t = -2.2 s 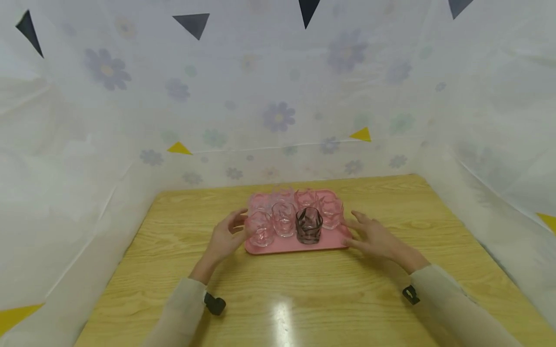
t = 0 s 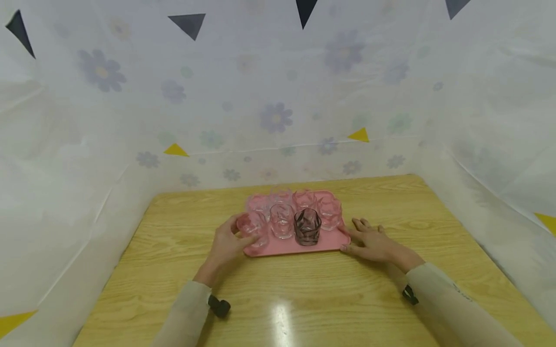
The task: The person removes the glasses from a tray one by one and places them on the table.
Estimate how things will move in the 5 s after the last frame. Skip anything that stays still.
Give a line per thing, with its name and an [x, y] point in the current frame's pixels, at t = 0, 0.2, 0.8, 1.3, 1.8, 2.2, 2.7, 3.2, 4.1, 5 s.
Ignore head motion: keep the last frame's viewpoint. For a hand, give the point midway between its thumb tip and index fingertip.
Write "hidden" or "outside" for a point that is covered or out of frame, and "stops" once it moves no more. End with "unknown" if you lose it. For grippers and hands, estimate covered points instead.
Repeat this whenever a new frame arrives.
pink-tinted glass: [253, 229] [246, 227] [214, 218] [188, 215] [169, 215] [157, 217] [155, 218] [154, 220] stops
left hand: [257, 225] [250, 223] [216, 214] [188, 209] [169, 208] [156, 212] [154, 212] [153, 215] [149, 214] [176, 200]

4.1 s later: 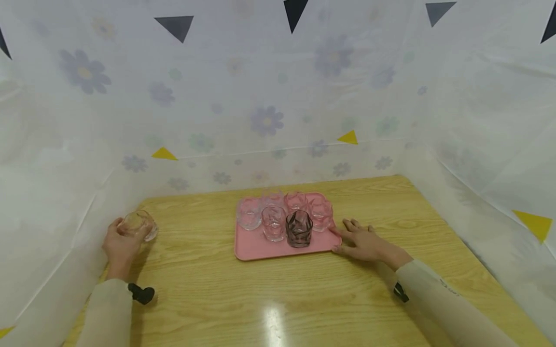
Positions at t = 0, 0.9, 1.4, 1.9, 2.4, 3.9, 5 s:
left hand: [137, 220] [166, 204] [199, 208] [225, 211] [241, 211] [253, 206] [246, 205]

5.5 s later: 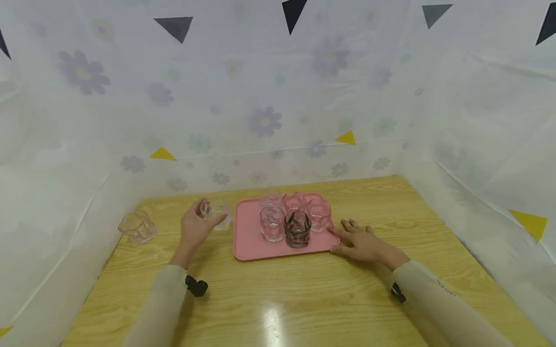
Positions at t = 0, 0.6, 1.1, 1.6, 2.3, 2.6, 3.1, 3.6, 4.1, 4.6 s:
clear glass: [217, 215] [189, 221] [177, 223] [172, 224] stops
left hand: [219, 205] [191, 211] [178, 214] [171, 217] [168, 216] [168, 216] [165, 212] [171, 207] [202, 209] [238, 218]

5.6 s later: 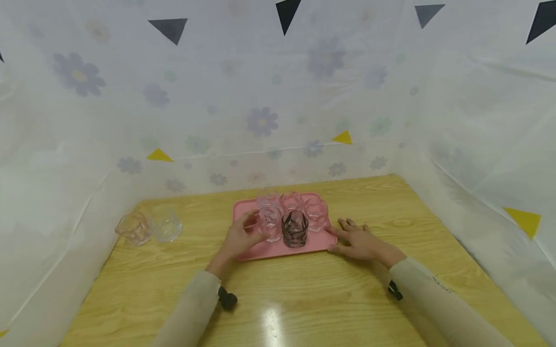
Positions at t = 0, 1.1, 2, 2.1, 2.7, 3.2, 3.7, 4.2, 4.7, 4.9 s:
pink-tinted glass: [269, 224] [268, 225] [256, 224] [252, 221] [224, 217] [204, 217] [198, 219] stops
left hand: [266, 221] [273, 219] [264, 220] [259, 217] [229, 211] [209, 211] [201, 213] stops

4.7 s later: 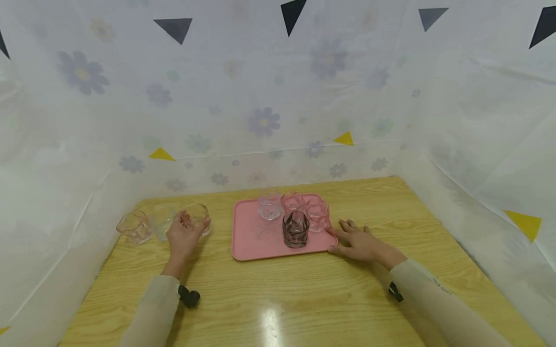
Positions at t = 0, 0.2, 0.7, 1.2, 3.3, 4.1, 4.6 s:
left hand: [201, 215] [200, 215] [197, 211] [196, 206] [271, 200] [273, 202] [268, 207]

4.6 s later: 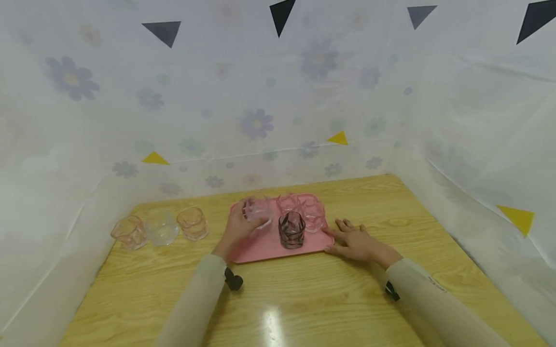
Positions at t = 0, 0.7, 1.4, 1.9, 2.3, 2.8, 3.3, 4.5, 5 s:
clear glass: [258, 213] [235, 227] [211, 236] [184, 249] [160, 256] [135, 258] [125, 259] [119, 260] [115, 261]
left hand: [264, 208] [241, 221] [218, 231] [188, 243] [164, 252] [137, 256] [127, 258] [115, 253] [119, 237]

